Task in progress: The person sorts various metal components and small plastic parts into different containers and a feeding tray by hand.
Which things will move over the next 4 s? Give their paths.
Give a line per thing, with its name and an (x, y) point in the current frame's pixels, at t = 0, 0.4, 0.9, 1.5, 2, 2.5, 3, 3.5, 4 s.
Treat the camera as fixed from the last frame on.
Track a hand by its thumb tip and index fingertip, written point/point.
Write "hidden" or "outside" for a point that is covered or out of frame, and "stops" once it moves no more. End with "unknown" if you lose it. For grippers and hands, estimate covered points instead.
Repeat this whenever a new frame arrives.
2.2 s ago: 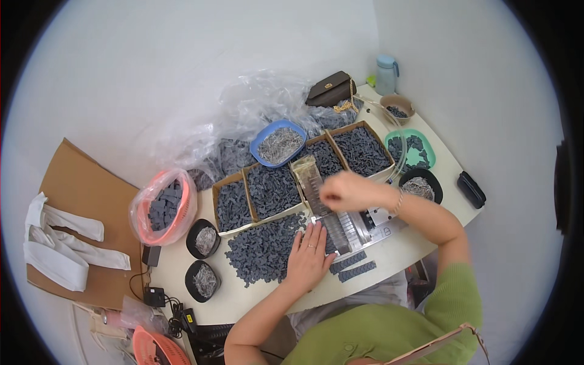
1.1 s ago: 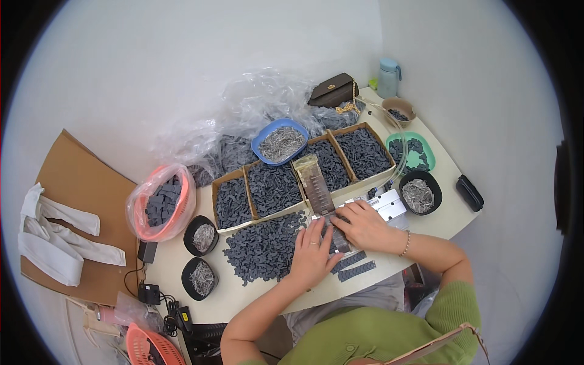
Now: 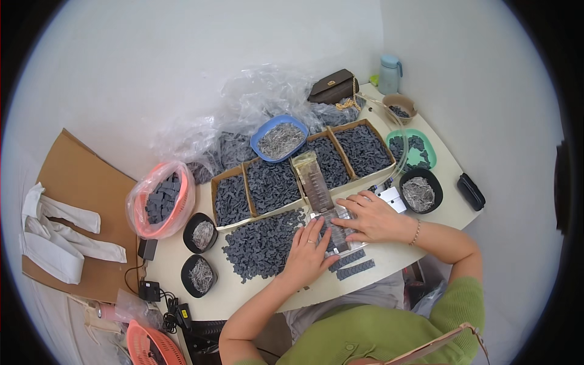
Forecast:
hinged brown and clear jig cover: (312, 181) (312, 181) (312, 181) (312, 181) (314, 185) (314, 185) (333, 231) (333, 231) (314, 182)
left hand: (336, 258)/(330, 230) (339, 259)/(331, 231) (347, 262)/(331, 232) (339, 265)/(329, 237) (344, 259)/(334, 233) (345, 260)/(338, 233) (301, 257)/(292, 234) (307, 254)/(302, 232) (327, 256)/(327, 242)
right hand: (350, 240)/(336, 221) (345, 242)/(334, 216) (337, 230)/(336, 223) (299, 146)/(300, 141) (305, 162)/(306, 150) (307, 166)/(304, 152) (349, 262)/(339, 255) (347, 265)/(338, 258) (317, 167)/(309, 146)

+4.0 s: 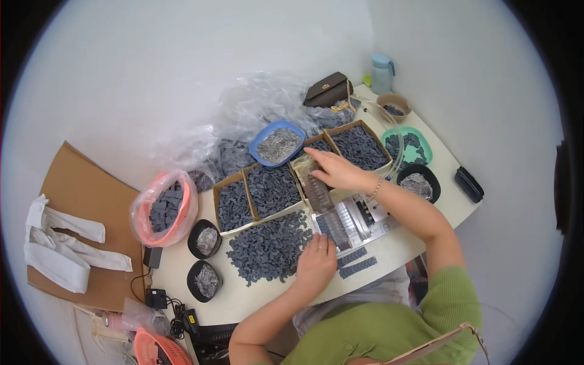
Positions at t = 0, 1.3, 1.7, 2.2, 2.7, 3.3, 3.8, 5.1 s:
left hand: (330, 255)/(329, 242) (236, 210)/(236, 205) (229, 205)/(223, 204) (329, 256)/(333, 250) (333, 266)/(338, 253) (273, 207)/(271, 205) (310, 229)/(311, 225) (282, 240)/(282, 234)
right hand: (315, 169)/(307, 150) (363, 162)/(360, 158) (349, 218)/(347, 213) (344, 233)/(342, 229) (341, 241)/(339, 237) (346, 256)/(342, 250) (334, 178)/(333, 177) (339, 245)/(334, 239)

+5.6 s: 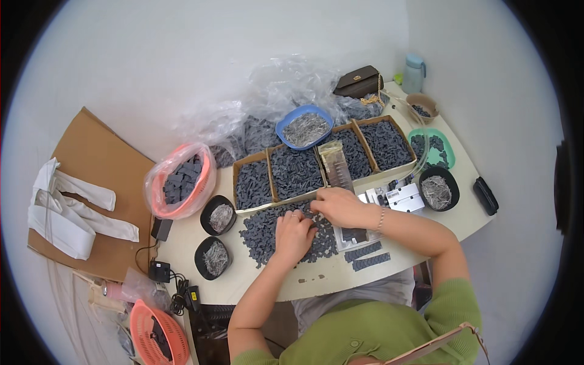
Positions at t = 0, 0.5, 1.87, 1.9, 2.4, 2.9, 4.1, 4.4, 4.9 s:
left hand: (313, 228)/(311, 224) (342, 233)/(345, 224) (328, 215)/(328, 212) (330, 215)/(331, 211) (335, 230)/(342, 217) (312, 214)/(315, 208) (230, 244)/(227, 235) (216, 257)/(212, 256) (212, 254)/(209, 254)
right hand: (323, 214)/(319, 211) (349, 219)/(354, 213) (351, 227)/(344, 222) (352, 228)/(344, 223) (424, 161)/(419, 155) (430, 153)/(428, 149) (347, 206)/(347, 202) (351, 209)/(347, 205) (370, 207)/(362, 198)

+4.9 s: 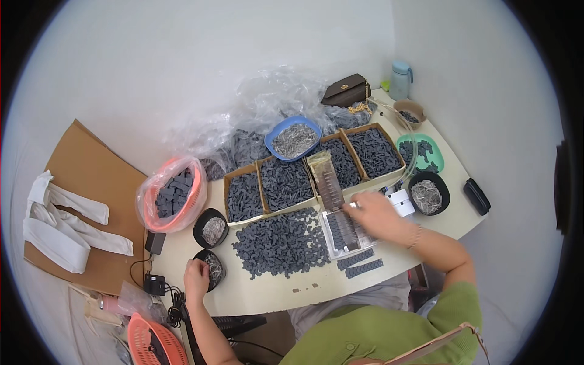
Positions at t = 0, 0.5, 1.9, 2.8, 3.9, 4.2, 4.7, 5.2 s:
left hand: (205, 267)/(203, 267) (315, 247)/(314, 243) (245, 238)/(235, 224) (238, 231)/(237, 233) (334, 242)/(329, 220) (345, 246)/(336, 219) (344, 252)/(341, 226) (340, 255)/(336, 227)
right hand: (360, 215)/(352, 206) (426, 197)/(427, 194) (356, 258)/(350, 238) (307, 148)/(305, 146) (346, 224)/(341, 219) (353, 223)/(344, 214) (354, 227)/(344, 213) (364, 244)/(350, 229)

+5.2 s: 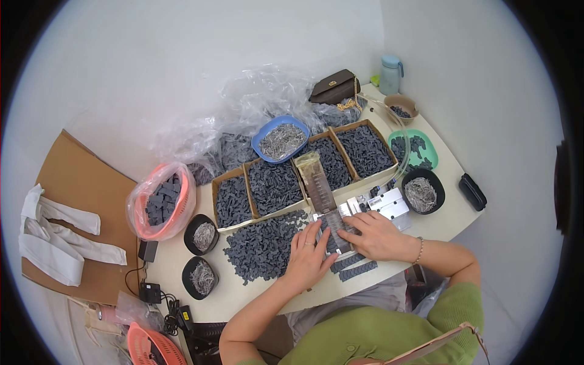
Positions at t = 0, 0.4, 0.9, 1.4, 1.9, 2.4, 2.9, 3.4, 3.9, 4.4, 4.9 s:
hinged brown and clear jig cover: (316, 182) (316, 182) (316, 182) (319, 199) (335, 233) (320, 186) (316, 181) stops
gray linked strip: (337, 231) (337, 231) (337, 231) (337, 231) (337, 231) (337, 231) (238, 209) (168, 188) hidden hidden hidden
left hand: (334, 257)/(328, 229) (336, 249)/(327, 222) (335, 260)/(324, 231) (307, 248)/(298, 226) (301, 252)/(296, 237) (331, 257)/(332, 244) (319, 236)/(318, 232) (169, 195)/(158, 188) (243, 210)/(242, 206) (298, 231)/(298, 226) (329, 263)/(328, 252)
right hand: (358, 245)/(342, 231) (353, 243)/(341, 232) (322, 197)/(325, 196) (317, 189)/(317, 179) (349, 272)/(339, 264) (324, 179)/(318, 168) (364, 154)/(361, 152) (363, 167)/(358, 162) (353, 206)/(346, 204) (348, 223)/(339, 219) (340, 247)/(332, 242)

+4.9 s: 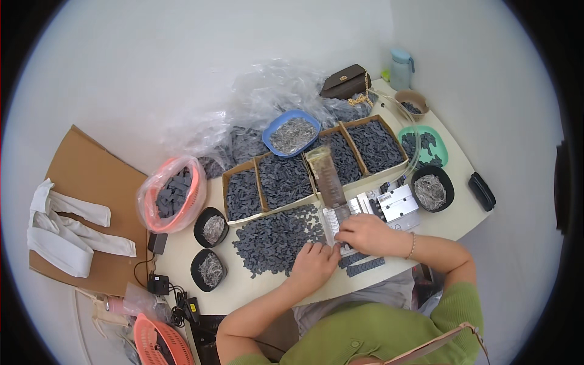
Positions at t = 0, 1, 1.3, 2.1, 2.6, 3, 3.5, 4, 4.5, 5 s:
left hand: (336, 258)/(336, 247) (279, 180)/(278, 178) (322, 221)/(324, 217) (328, 258)/(338, 243) (333, 254)/(338, 247) (298, 228)/(297, 225) (325, 230)/(325, 227) (337, 239)/(336, 226) (288, 232)/(286, 230) (305, 224)/(303, 220)
right hand: (349, 242)/(340, 237) (349, 172)/(345, 172) (347, 170)/(344, 169) (347, 229)/(344, 225) (348, 239)/(343, 234) (324, 232)/(321, 229) (349, 238)/(341, 231) (351, 220)/(341, 218) (302, 224)/(301, 219) (346, 232)/(338, 225)

